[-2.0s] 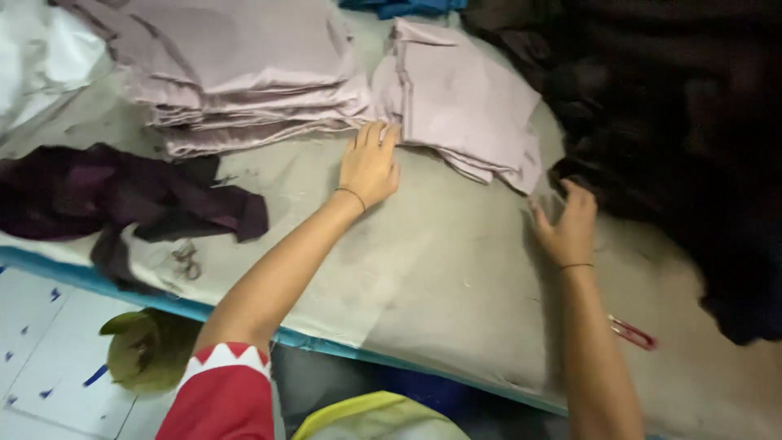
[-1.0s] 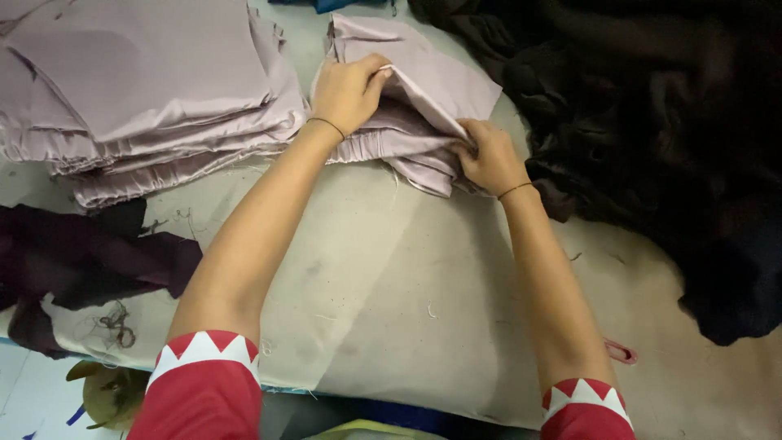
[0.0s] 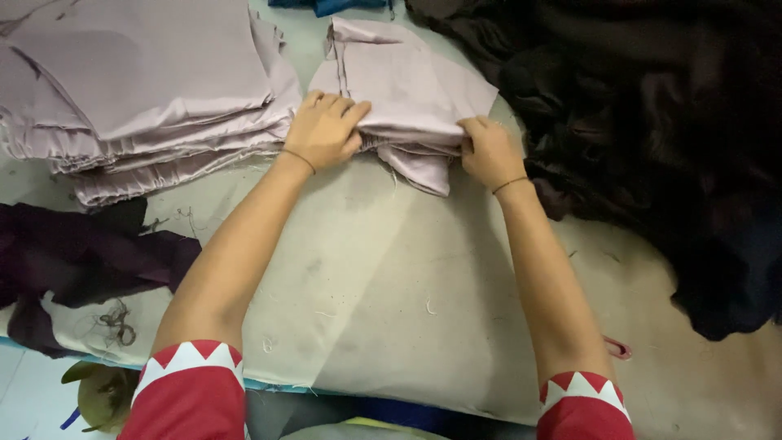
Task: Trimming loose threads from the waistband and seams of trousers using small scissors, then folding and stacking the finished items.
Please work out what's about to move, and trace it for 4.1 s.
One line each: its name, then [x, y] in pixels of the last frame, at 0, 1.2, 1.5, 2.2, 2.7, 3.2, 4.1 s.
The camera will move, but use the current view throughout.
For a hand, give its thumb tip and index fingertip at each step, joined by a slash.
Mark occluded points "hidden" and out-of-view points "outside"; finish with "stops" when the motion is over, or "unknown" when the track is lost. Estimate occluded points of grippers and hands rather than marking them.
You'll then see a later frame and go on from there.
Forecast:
folded pale pink trousers: [409, 93] [409, 272] [404, 292] [408, 293] [403, 297] [404, 280] [403, 276]
red-handled thread snips: [613, 347] [613, 347] [613, 347] [613, 347] [587, 339] [533, 327] [426, 267]
left hand: [358, 132]/[366, 107] [306, 317]/[341, 292] [323, 353]/[342, 309] [362, 187]/[359, 158] [337, 340]/[338, 337] [382, 302]/[378, 299] [383, 279]/[390, 265]
right hand: [465, 139]/[459, 126] [475, 337]/[455, 325] [460, 369]/[457, 345] [524, 205]/[533, 185] [590, 344]/[598, 322] [519, 320]/[533, 311] [427, 258]/[414, 264]

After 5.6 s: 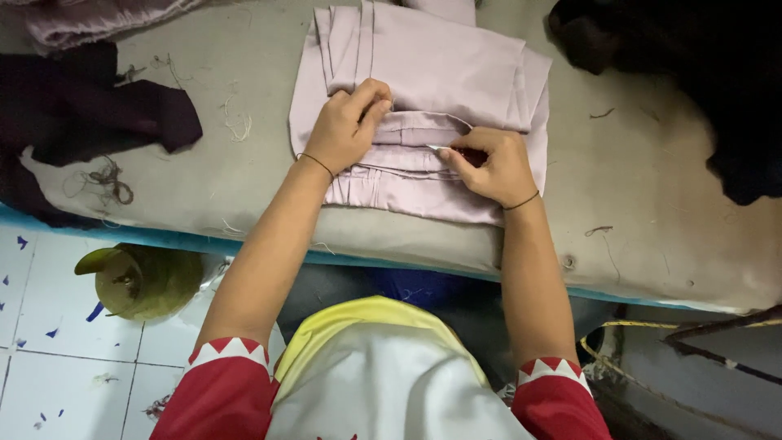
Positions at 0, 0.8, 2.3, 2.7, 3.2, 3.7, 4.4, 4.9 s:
red-handled thread snips: [458, 153] [486, 147] [463, 167] [464, 168] [504, 131] [494, 139] [482, 134] [474, 127]
left hand: [385, 102]/[387, 106] [420, 174]/[407, 166] [421, 156]/[415, 158] [420, 156]/[414, 158] [233, 170]/[232, 180] [417, 169]/[421, 151] [427, 154]/[439, 118] [419, 147]/[423, 133]
right hand: [443, 150]/[450, 156] [458, 142]/[464, 131] [441, 168]/[447, 154] [440, 164]/[445, 156] [479, 124]/[484, 117] [470, 136]/[475, 119] [468, 141]/[463, 145] [456, 136]/[462, 147]

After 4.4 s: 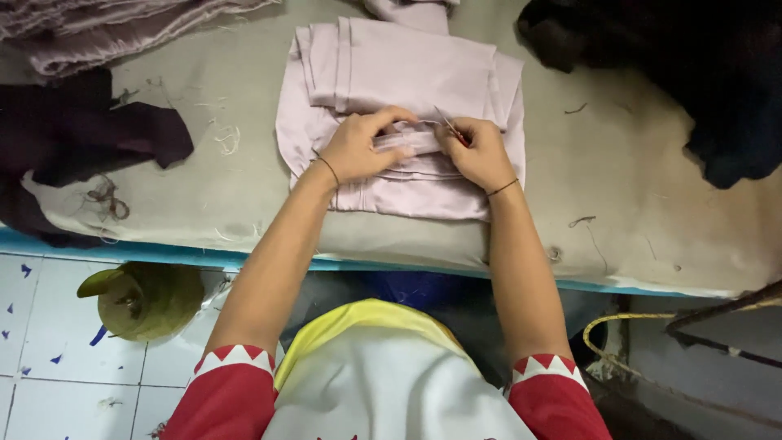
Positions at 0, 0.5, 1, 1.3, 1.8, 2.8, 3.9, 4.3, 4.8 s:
red-handled thread snips: [455, 131] [448, 124] [448, 139] [445, 144] [449, 143] [429, 144] [431, 147] [464, 113] [469, 115]
left hand: [408, 155]/[417, 120] [402, 150]/[404, 136] [402, 147]/[401, 139] [403, 153]/[405, 136] [397, 137]/[397, 131] [399, 129]/[396, 128] [399, 129]/[399, 127] [233, 152]/[224, 144] [361, 144]/[361, 121]
right hand: [449, 141]/[443, 146] [437, 137]/[444, 148] [433, 151]/[438, 146] [433, 156]/[434, 146] [435, 154]/[437, 143] [416, 153]/[424, 136] [417, 151]/[420, 141] [453, 116]/[454, 107] [453, 121]/[455, 100]

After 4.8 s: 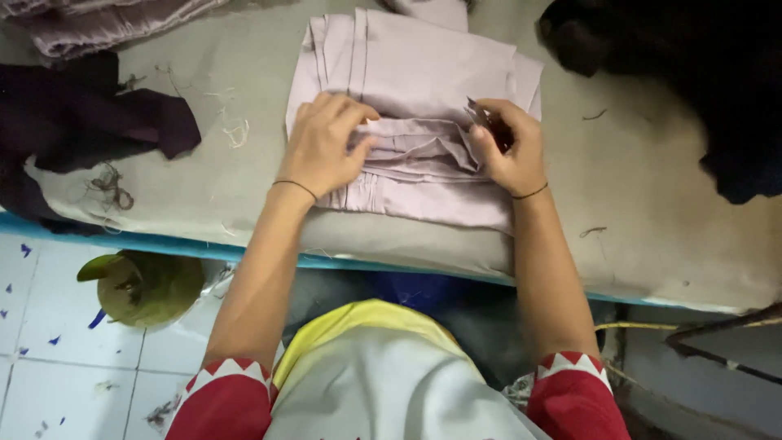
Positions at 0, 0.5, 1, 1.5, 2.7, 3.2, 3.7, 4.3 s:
red-handled thread snips: [487, 120] [417, 121] [405, 132] [406, 134] [420, 126] [510, 115] [495, 158] [505, 155]
left hand: [374, 144]/[376, 120] [370, 137]/[369, 131] [372, 124]/[375, 120] [366, 119]/[370, 114] [273, 153]/[278, 148] [246, 174]/[234, 127] [447, 165]/[448, 148] [443, 148]/[444, 145]
right hand: [471, 126]/[474, 104] [401, 119]/[398, 108] [395, 143]/[399, 128] [394, 140]/[397, 136] [408, 130]/[416, 117] [483, 110]/[482, 110] [481, 168]/[484, 161] [489, 157]/[489, 137]

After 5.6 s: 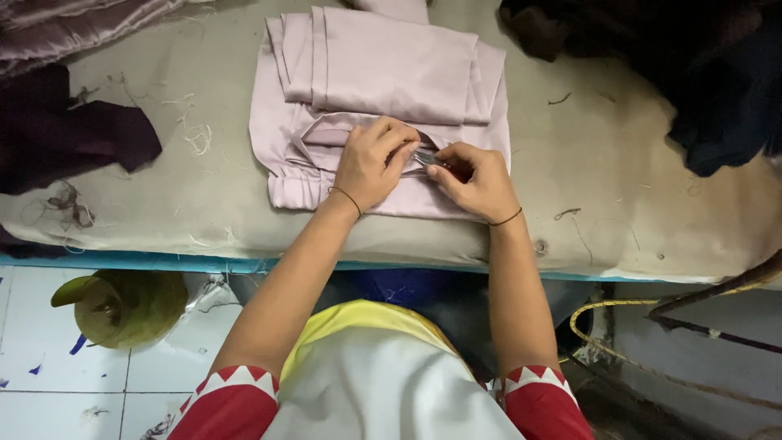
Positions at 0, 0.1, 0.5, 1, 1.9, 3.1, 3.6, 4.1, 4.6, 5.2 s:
red-handled thread snips: [439, 163] [439, 162] [440, 161] [452, 161] [472, 162] [480, 114] [422, 146] [408, 153] [401, 153] [394, 152]
left hand: [416, 145]/[421, 138] [415, 145]/[418, 138] [418, 147]/[421, 141] [413, 141]/[415, 137] [361, 150]/[365, 150] [358, 137]/[362, 123] [375, 158]/[375, 155] [365, 139]/[368, 136] stops
right hand: [432, 170]/[436, 160] [432, 169]/[438, 160] [432, 167]/[438, 161] [433, 165]/[435, 157] [457, 162]/[456, 149] [465, 127]/[469, 106] [413, 149]/[409, 138] [405, 162]/[410, 148] [394, 163]/[400, 150] [387, 162]/[393, 149]

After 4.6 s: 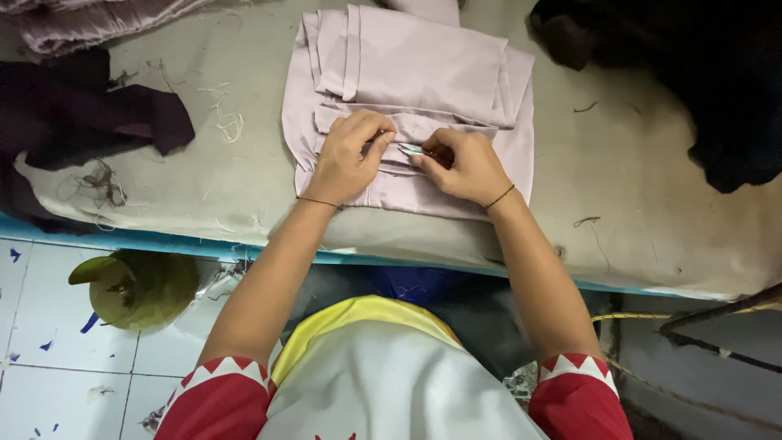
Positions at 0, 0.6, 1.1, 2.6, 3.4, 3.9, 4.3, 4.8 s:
red-handled thread snips: [425, 152] [418, 150] [484, 160] [489, 165] [488, 117] [434, 120] [424, 124] [423, 127]
left hand: [394, 133]/[396, 132] [395, 132]/[397, 132] [333, 142]/[338, 141] [356, 141]/[359, 140] [400, 125]/[402, 116] [396, 111]/[394, 108] [403, 112]/[396, 112] [402, 108]/[395, 110]
right hand: [418, 161]/[424, 148] [412, 160]/[418, 148] [458, 162]/[459, 136] [482, 172]/[479, 158] [488, 132]/[484, 117] [425, 128]/[425, 117] [416, 134]/[425, 127] [416, 132]/[424, 130]

